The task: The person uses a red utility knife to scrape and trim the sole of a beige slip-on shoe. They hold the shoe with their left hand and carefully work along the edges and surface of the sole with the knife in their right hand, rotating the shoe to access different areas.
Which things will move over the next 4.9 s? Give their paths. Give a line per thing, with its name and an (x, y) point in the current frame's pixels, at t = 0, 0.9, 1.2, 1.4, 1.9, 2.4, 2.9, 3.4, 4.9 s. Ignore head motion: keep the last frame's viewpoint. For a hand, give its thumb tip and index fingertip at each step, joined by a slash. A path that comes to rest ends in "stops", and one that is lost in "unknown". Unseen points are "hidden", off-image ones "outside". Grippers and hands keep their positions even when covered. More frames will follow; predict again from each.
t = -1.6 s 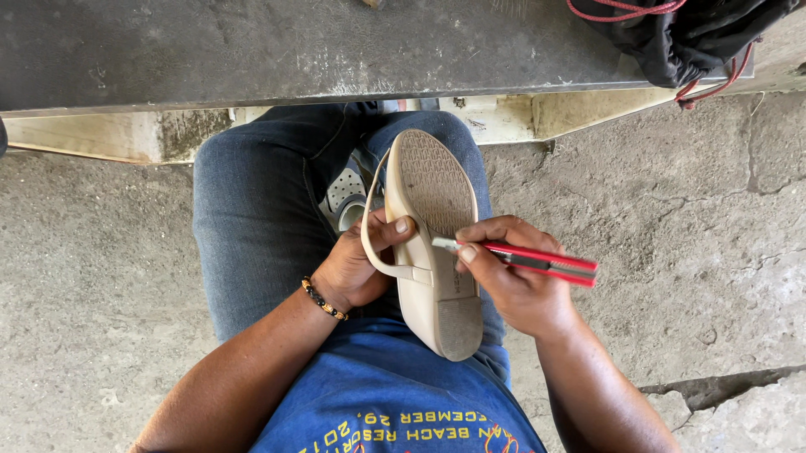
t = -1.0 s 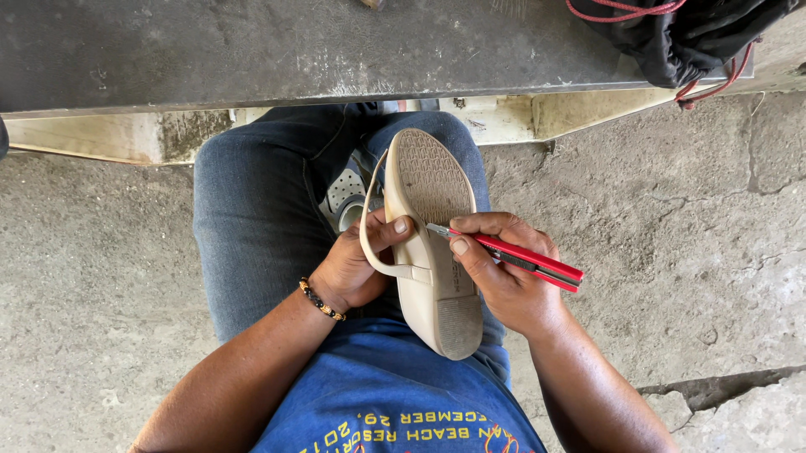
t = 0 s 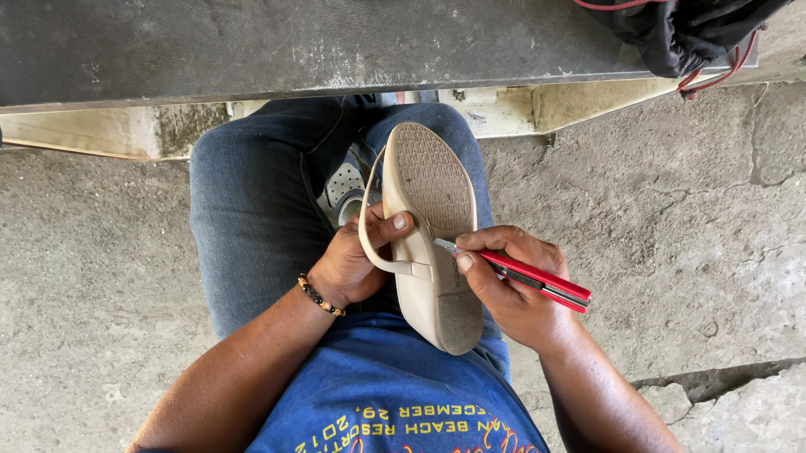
red utility knife: (519, 272) (523, 293) (527, 300) (529, 305) (534, 324) (531, 277) (533, 274) (524, 274) (518, 250)
left hand: (415, 226)/(425, 223) (404, 237)/(411, 228) (406, 236)/(411, 228) (405, 234)/(410, 228) (399, 239)/(412, 235) (370, 250)/(375, 247) (420, 279)/(440, 271) (428, 291)/(425, 287) (385, 181)/(400, 198)
right hand: (468, 258)/(465, 249) (472, 275)/(469, 265) (473, 284)/(473, 276) (475, 287)/(474, 278) (475, 312)/(475, 307) (494, 259)/(484, 241) (505, 250)/(495, 229) (495, 250)/(484, 228) (485, 231)/(457, 213)

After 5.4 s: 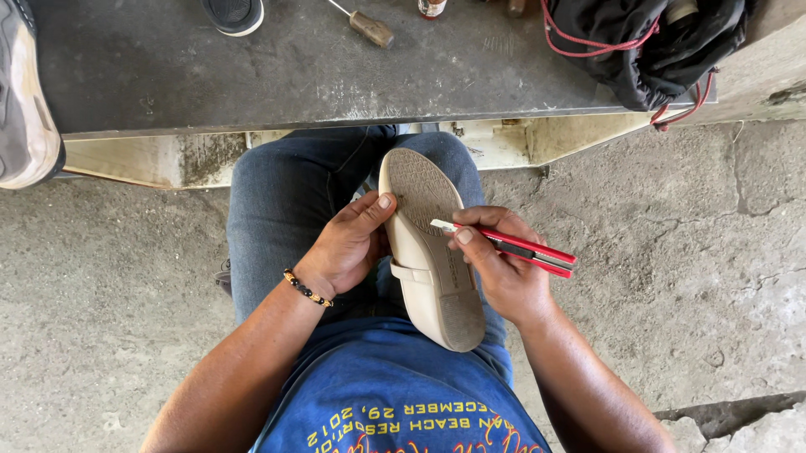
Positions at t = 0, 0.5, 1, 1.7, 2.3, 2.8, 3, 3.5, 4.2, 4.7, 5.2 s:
red utility knife: (509, 245) (542, 254) (522, 247) (516, 249) (532, 256) (534, 245) (523, 251) (523, 247) (529, 259) (529, 238) (543, 232)
left hand: (399, 201)/(412, 208) (426, 240)/(430, 229) (416, 242)/(419, 227) (419, 246)/(419, 228) (422, 247)/(422, 228) (423, 247)/(421, 231) (420, 248)/(420, 233) (422, 246)/(422, 231) (422, 249)/(421, 233) (427, 251)/(425, 232) (428, 261)/(425, 248)
right hand: (459, 237)/(459, 223) (505, 238)/(495, 229) (478, 231)/(480, 222) (478, 234)/(475, 225) (492, 237)/(488, 227) (491, 227)/(479, 217) (486, 238)/(476, 224) (480, 231)/(480, 223) (485, 241)/(479, 232) (498, 233)/(487, 231) (495, 260)/(488, 265)

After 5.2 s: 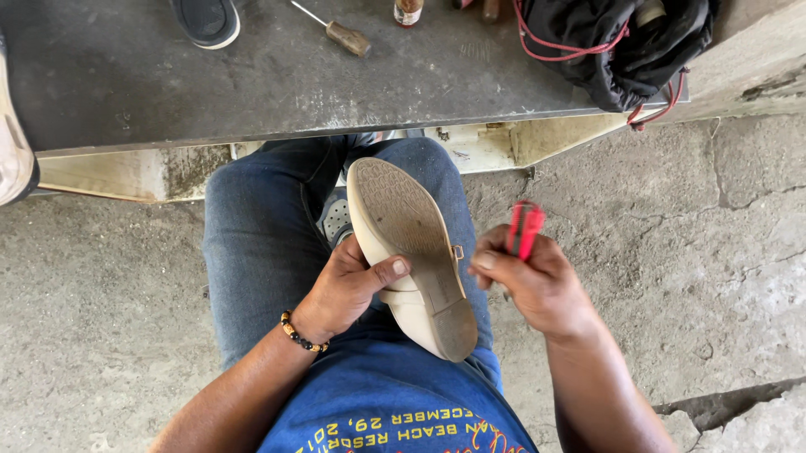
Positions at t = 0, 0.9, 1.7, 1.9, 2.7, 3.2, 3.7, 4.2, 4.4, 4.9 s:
beige shoe with strap: (413, 257) (403, 256) (385, 254) stops
red utility knife: (521, 235) (554, 240) (510, 297) (509, 299) (507, 306) (513, 319) (519, 327) (525, 335) (526, 337) (518, 334)
left hand: (411, 267)/(408, 254) (393, 258)/(395, 242) (386, 263)/(385, 235) (384, 262)/(382, 235) (387, 265)/(387, 241) (391, 269)/(391, 246) (391, 269)/(391, 248) (386, 270)/(388, 252) (387, 270)/(388, 247) (388, 303)/(433, 268)
right hand: (476, 264)/(470, 270) (518, 246)/(491, 267) (455, 285)/(452, 273) (455, 290)/(451, 280) (455, 296)/(452, 286) (459, 306)/(455, 297) (463, 315)/(459, 304) (469, 326)/(466, 315) (471, 329)/(466, 317) (466, 327)/(458, 317)

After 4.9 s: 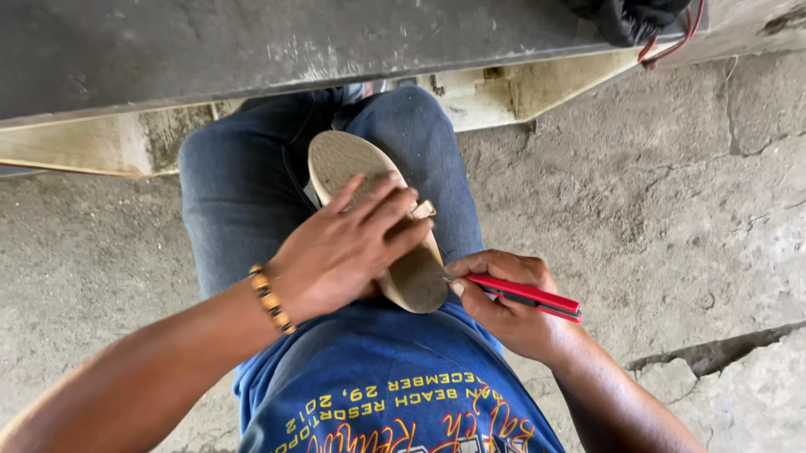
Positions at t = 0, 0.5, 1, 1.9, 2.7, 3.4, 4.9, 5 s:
beige shoe with strap: (378, 220) (329, 165) (336, 181) (350, 200) (350, 206) (347, 215) (378, 246) (380, 246)
red utility knife: (516, 293) (511, 196) (509, 183) (521, 215) (523, 238) (520, 258) (497, 195) (492, 191)
left hand: (380, 268)/(425, 229) (389, 183)/(394, 173) (393, 201)/(397, 190) (398, 225)/(406, 207) (397, 227)/(400, 212) (394, 227)/(396, 215) (274, 213)/(313, 152) (247, 199)/(270, 141)
right hand: (462, 289)/(453, 279) (443, 207)/(435, 200) (448, 195)/(440, 185) (465, 217)/(460, 208) (469, 231)/(466, 221) (472, 239)/(468, 228) (449, 186)/(444, 171) (443, 182)/(437, 169)

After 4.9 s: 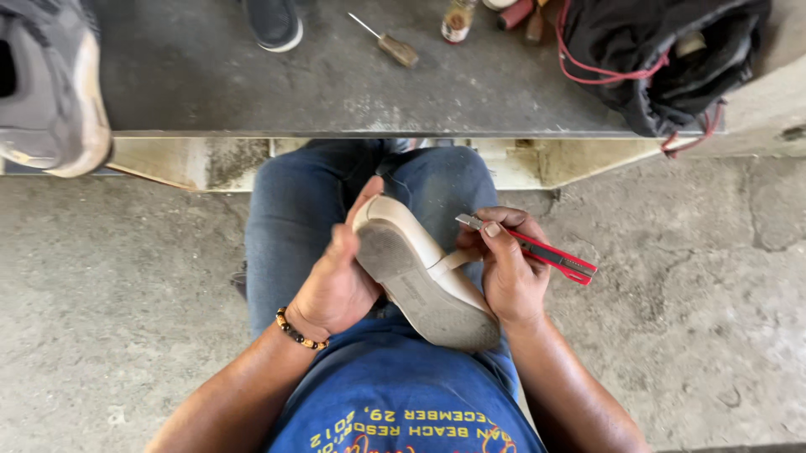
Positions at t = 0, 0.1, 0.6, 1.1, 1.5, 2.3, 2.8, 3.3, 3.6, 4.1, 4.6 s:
beige shoe with strap: (421, 277) (420, 279) (415, 285) (407, 284) (404, 285) (404, 288) (410, 286) stops
red utility knife: (531, 248) (527, 244) (483, 257) (459, 275) (453, 271) (456, 281) (452, 278) (455, 276) (458, 278) (470, 286) (489, 276)
left hand: (344, 234)/(378, 189) (321, 219)/(347, 176) (355, 247)/(368, 216) (358, 257)/(373, 223) (358, 258)/(374, 224) (359, 261)/(374, 228) (358, 254)/(376, 225) (358, 252)/(377, 226) (358, 252)/(377, 227) (358, 252)/(377, 227) (359, 246)/(377, 220)
right hand: (490, 234)/(486, 221) (485, 231)/(480, 219) (429, 250)/(421, 235) (401, 265)/(402, 250) (397, 258)/(397, 245) (398, 270)/(396, 261) (395, 269)/(392, 261) (398, 271)/(394, 263) (401, 276)/(399, 269) (413, 286)/(412, 278) (436, 280)/(433, 267)

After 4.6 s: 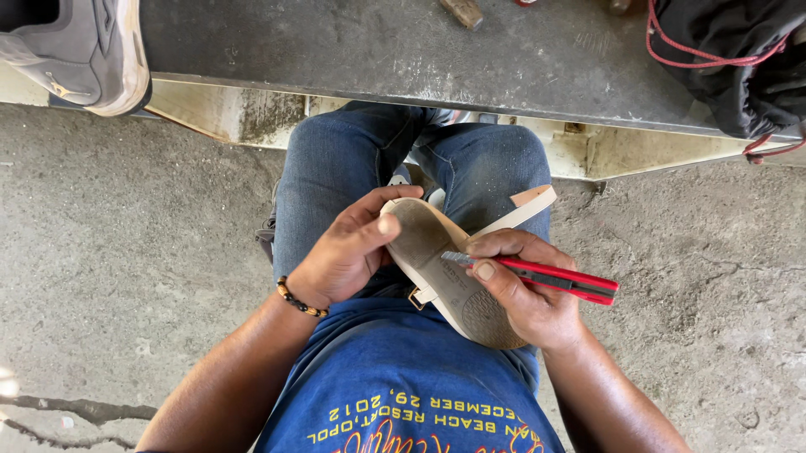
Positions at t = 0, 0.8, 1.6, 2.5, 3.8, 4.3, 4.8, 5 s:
beige shoe with strap: (451, 273) (433, 273) (436, 263) (454, 261) stops
red utility knife: (535, 276) (506, 236) (528, 242) (519, 266) (512, 266) (514, 274) (518, 280) (543, 269)
left hand: (396, 225)/(416, 197) (391, 275)/(398, 199) (411, 230)/(411, 176) (421, 166)/(448, 181) (423, 170)/(442, 191) (419, 170)/(439, 191) (414, 172)/(437, 188) (419, 183)/(440, 183)
right hand: (476, 272)/(474, 258) (461, 235)/(451, 227) (492, 244)/(477, 230) (455, 254)/(459, 238) (451, 250)/(452, 242) (455, 260)/(456, 249) (457, 268)/(458, 258) (486, 262)/(482, 250)

